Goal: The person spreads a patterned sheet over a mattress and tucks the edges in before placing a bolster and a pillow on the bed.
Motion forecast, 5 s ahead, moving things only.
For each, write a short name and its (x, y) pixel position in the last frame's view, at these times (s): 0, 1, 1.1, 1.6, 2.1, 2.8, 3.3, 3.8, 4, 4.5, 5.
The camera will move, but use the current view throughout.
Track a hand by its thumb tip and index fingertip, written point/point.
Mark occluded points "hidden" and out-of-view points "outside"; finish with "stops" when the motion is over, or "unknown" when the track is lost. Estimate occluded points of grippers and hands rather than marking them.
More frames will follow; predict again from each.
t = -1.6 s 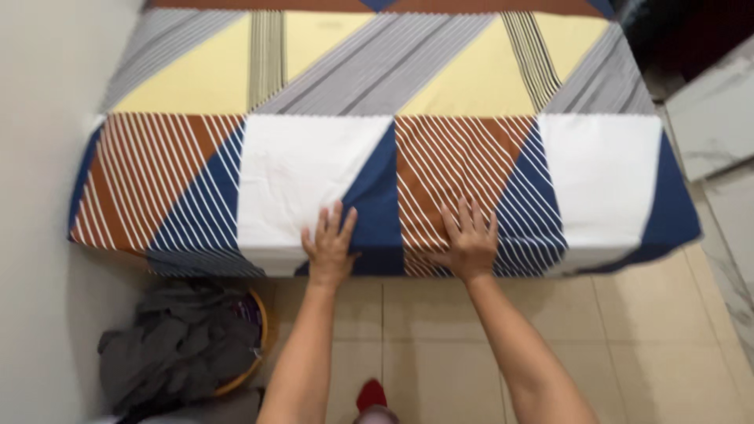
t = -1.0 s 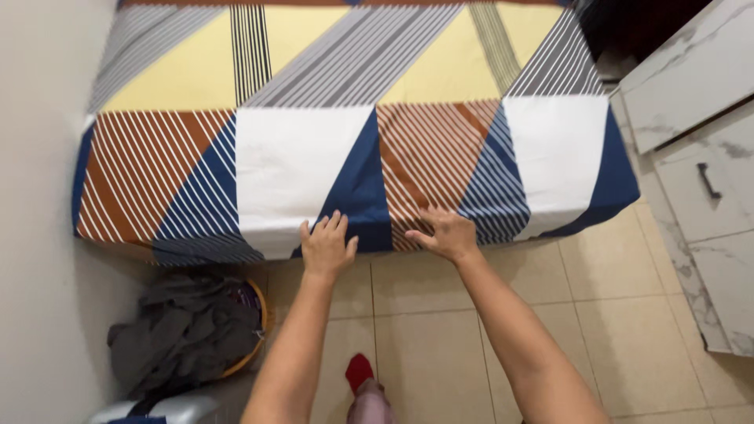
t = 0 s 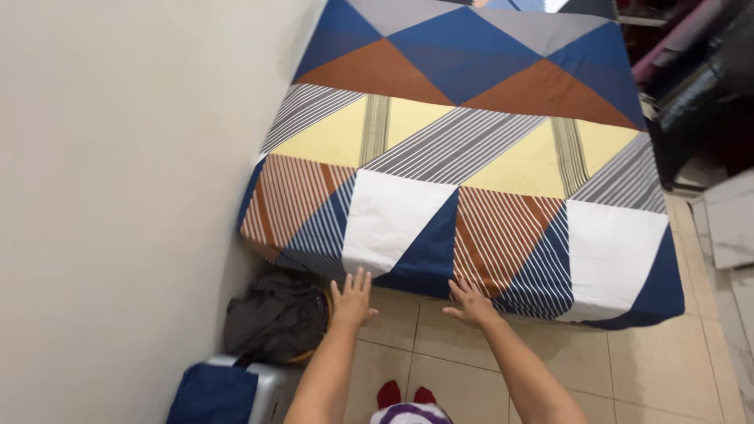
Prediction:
folded navy blue cloth: (214, 396) (214, 396) (214, 396) outside outside (301, 302) (466, 203) (501, 196) stops
left hand: (376, 316)/(367, 274) outside outside outside outside (257, 334)/(256, 324) (417, 210)/(415, 205) (445, 190)/(432, 162) (474, 184)/(466, 158) (599, 239)/(621, 219) outside
right hand: (443, 313)/(449, 280) (249, 383)/(229, 354) (232, 397)/(214, 368) outside/(183, 388) (205, 415)/(215, 400) (335, 292)/(337, 285) (508, 212)/(507, 208) (550, 207)/(566, 213) (566, 207)/(573, 211) (677, 300)/(690, 302) outside

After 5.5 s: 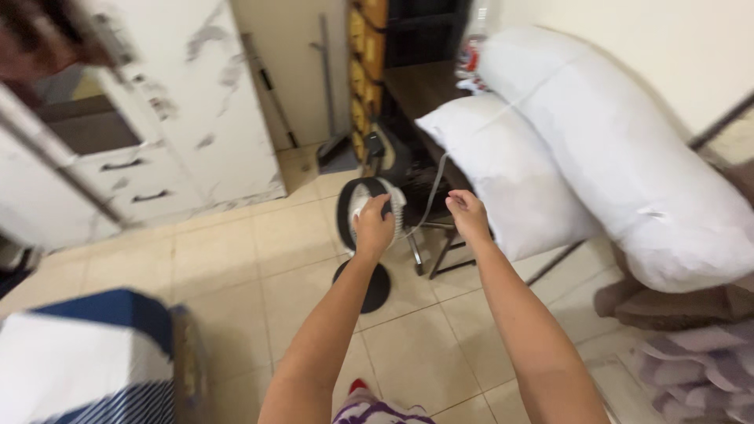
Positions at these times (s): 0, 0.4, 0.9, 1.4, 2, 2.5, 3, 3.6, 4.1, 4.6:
long white bolster: (619, 153) (619, 153) (619, 153) (593, 148) (604, 162) (600, 196) (597, 253) (591, 380) (487, 376) (284, 283)
left hand: (388, 215)/(388, 196) (484, 202)/(490, 187) (526, 178)/(521, 166) (530, 158)/(503, 175) (526, 164)/(511, 177) (536, 184)/(521, 193) (557, 214)/(542, 223) (572, 276)/(563, 275) (476, 248)/(480, 250) (292, 209)/(306, 213)
right hand: (448, 199)/(450, 194) (551, 196)/(554, 191) (590, 151)/(602, 141) (556, 151)/(578, 157) (594, 142)/(593, 149) (615, 167)/(612, 174) (663, 208)/(658, 218) (720, 301)/(710, 313) (608, 279)/(595, 298) (369, 197)/(374, 217)

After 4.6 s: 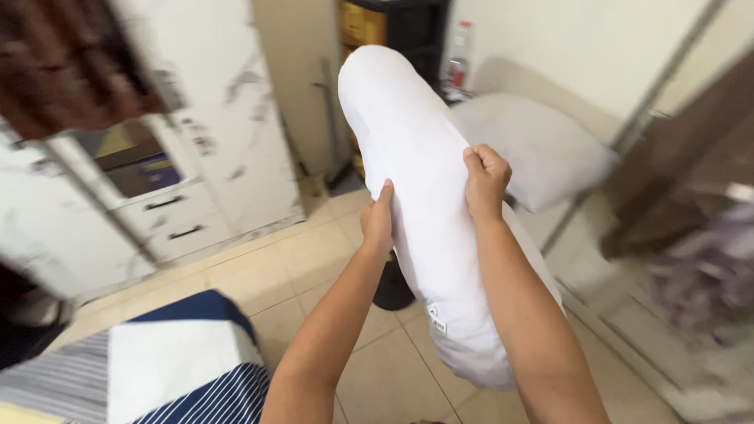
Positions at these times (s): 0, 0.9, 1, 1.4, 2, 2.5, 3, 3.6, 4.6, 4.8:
long white bolster: (434, 212) outside outside outside outside outside outside outside hidden hidden
left hand: (387, 182)/(389, 192) outside outside outside outside outside outside (12, 315)/outside (426, 155)/(428, 147) (447, 151)/(450, 143)
right hand: (467, 151)/(473, 167) outside outside outside outside outside outside (131, 239)/(133, 214) (482, 153)/(499, 143) (498, 150)/(515, 140)

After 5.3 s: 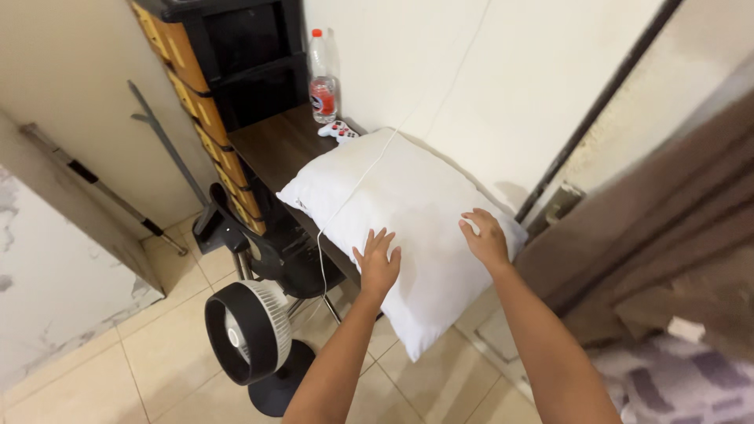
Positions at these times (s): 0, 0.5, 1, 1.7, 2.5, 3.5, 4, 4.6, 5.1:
white rectangular pillow: (403, 230) (403, 230) (417, 228) (425, 240) (444, 293) (497, 401) outside outside outside
left hand: (398, 251)/(394, 236) (392, 238)/(371, 225) (384, 236)/(332, 249) (366, 240)/(347, 243) (371, 276)/(352, 274) (413, 343)/(396, 333) (427, 386)/(412, 369) (351, 422)/(337, 395) outside/(132, 402)
right hand: (462, 223)/(465, 216) (450, 195)/(455, 182) (436, 180)/(449, 179) (447, 180)/(456, 188) (478, 222)/(484, 230) (558, 322)/(563, 334) (607, 383)/(608, 387) outside (414, 373)/(417, 372)

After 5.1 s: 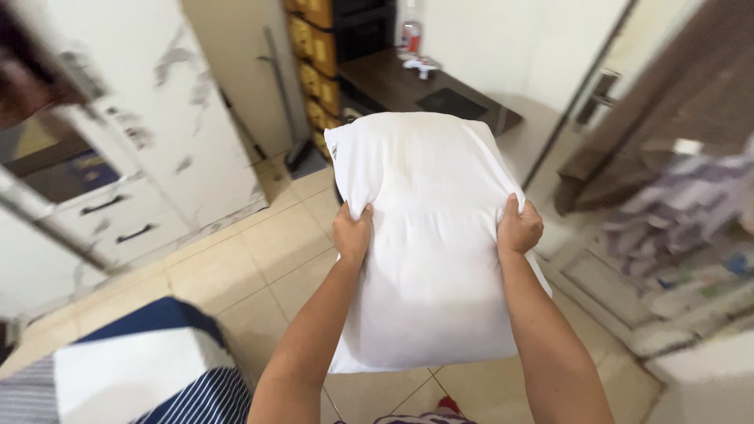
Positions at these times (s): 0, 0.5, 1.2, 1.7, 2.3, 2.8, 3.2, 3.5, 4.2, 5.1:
white rectangular pillow: (432, 241) (323, 178) (129, 192) (7, 186) outside outside outside outside outside outside
left hand: (369, 206)/(358, 199) (254, 167)/(237, 164) (31, 209)/(9, 217) outside outside outside outside outside outside outside
right hand: (513, 197)/(512, 205) (383, 124)/(386, 139) (158, 122)/(166, 127) (47, 122)/(61, 129) outside outside outside outside outside unknown

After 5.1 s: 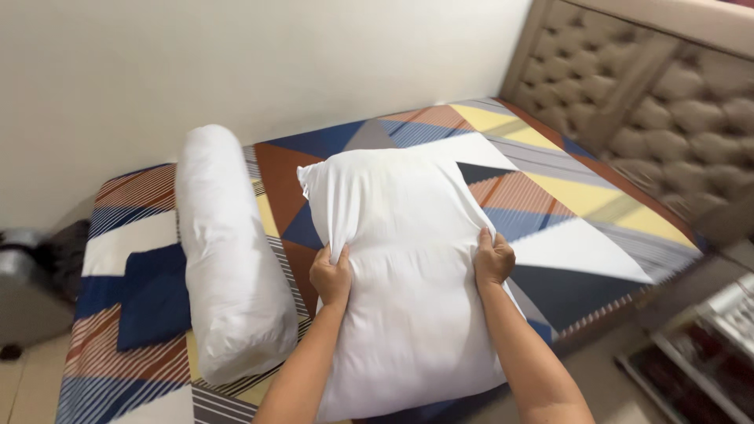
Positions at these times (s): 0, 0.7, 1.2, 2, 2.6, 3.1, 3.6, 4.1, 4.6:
long white bolster: (230, 253) (230, 253) (230, 253) (230, 253) (230, 253) (230, 253) (230, 253) (223, 252) (282, 229)
white rectangular pillow: (406, 277) (375, 253) (376, 256) (382, 265) (429, 187) (439, 231) (431, 227) stops
left hand: (345, 246)/(337, 240) (375, 292)/(345, 275) (375, 292)/(347, 277) (358, 288)/(324, 302) (406, 209)/(401, 217) (411, 285)/(386, 276) (312, 284)/(296, 273) (227, 307)/(206, 316) (335, 293)/(332, 285)
right hand: (486, 229)/(483, 238) (396, 271)/(404, 249) (394, 275)/(402, 253) (414, 257)/(435, 257) (481, 176)/(483, 184) (454, 252)/(463, 230) (375, 261)/(379, 237) (269, 308)/(270, 287) (344, 279)/(352, 272)

